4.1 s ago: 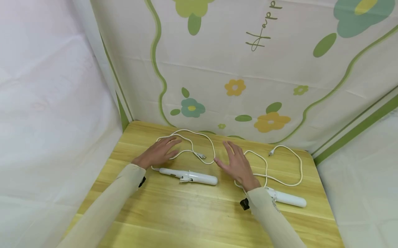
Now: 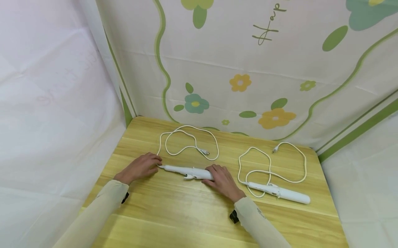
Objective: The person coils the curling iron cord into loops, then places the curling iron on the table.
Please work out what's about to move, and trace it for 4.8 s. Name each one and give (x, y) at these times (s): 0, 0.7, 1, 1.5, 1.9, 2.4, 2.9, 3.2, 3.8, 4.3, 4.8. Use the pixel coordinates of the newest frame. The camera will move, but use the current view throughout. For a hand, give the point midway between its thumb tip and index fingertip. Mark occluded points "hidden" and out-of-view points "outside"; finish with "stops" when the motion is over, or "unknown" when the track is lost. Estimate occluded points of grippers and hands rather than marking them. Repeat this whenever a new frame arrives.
white curling iron with cord: (193, 173) (195, 174) (197, 174) (200, 172) (203, 169) (209, 166) (217, 164) (222, 165) (232, 166) (238, 159) (233, 156)
left hand: (158, 169) (160, 168) (161, 169) (163, 167) (164, 164) (166, 159) (168, 158) (169, 160) (167, 161) (175, 165) (186, 178)
right hand: (203, 178) (207, 180) (209, 179) (213, 177) (216, 175) (224, 173) (236, 172) (241, 173) (252, 173) (257, 167) (249, 163)

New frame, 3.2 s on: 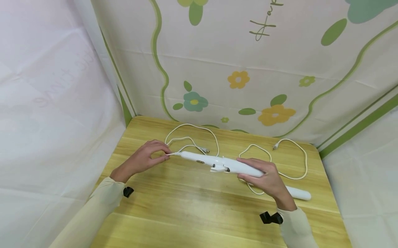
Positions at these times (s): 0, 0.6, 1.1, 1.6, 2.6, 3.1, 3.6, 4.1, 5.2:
white curling iron with cord: (221, 163) (231, 164) (237, 157) (231, 154) (221, 175) (226, 173) (230, 160) (233, 151) (229, 158)
left hand: (168, 159) (167, 159) (174, 163) (185, 176) (202, 168) (193, 154) (197, 156) (203, 161) (199, 162)
right hand: (240, 171) (251, 171) (256, 165) (248, 161) (240, 177) (246, 176) (251, 165) (252, 157) (245, 161)

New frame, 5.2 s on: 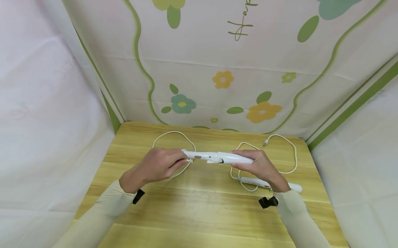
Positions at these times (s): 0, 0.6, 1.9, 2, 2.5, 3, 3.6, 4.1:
white curling iron with cord: (216, 158) (213, 167) (220, 152) (220, 150) (221, 147) (222, 147) (214, 166) (215, 170)
left hand: (186, 163) (183, 154) (196, 159) (197, 161) (193, 164) (190, 163) (190, 156) (192, 159)
right hand: (233, 160) (232, 169) (240, 156) (240, 154) (241, 151) (241, 152) (234, 167) (234, 170)

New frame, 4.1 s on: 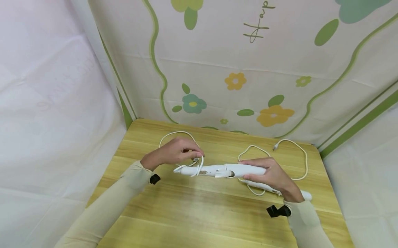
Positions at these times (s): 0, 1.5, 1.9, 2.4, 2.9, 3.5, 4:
white curling iron with cord: (224, 170) (237, 141) (233, 147) (225, 161) (224, 166) (230, 161) (231, 152)
left hand: (202, 158) (210, 167) (207, 164) (201, 151) (201, 150) (206, 157) (211, 157)
right hand: (243, 172) (256, 148) (252, 154) (243, 164) (243, 169) (249, 165) (251, 157)

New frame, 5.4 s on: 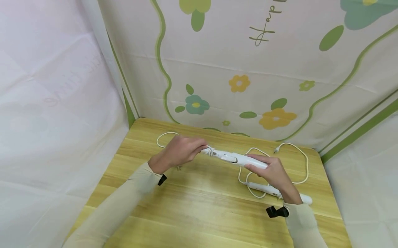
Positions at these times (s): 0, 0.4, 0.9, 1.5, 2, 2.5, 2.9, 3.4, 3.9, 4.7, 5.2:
white curling iron with cord: (230, 157) (227, 165) (230, 166) (234, 156) (236, 146) (243, 138) (239, 146) (229, 163) (228, 169) (235, 157) (241, 144)
left hand: (206, 149) (207, 145) (209, 152) (212, 156) (216, 158) (217, 163) (212, 159) (209, 147) (211, 151) (216, 159) (219, 162)
right hand: (248, 162) (246, 168) (249, 169) (254, 162) (254, 154) (260, 148) (257, 154) (246, 167) (247, 171) (254, 162) (259, 152)

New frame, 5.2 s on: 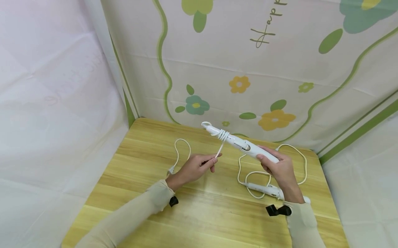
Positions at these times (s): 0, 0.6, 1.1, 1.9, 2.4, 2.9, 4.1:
white curling iron with cord: (241, 144) (237, 150) (229, 165) (232, 170) (236, 160) (239, 147) (229, 162)
left hand: (219, 162) (215, 161) (211, 150) (214, 157) (217, 162) (220, 163) (212, 150)
right hand: (259, 152) (254, 157) (246, 169) (251, 172) (255, 165) (258, 154) (246, 166)

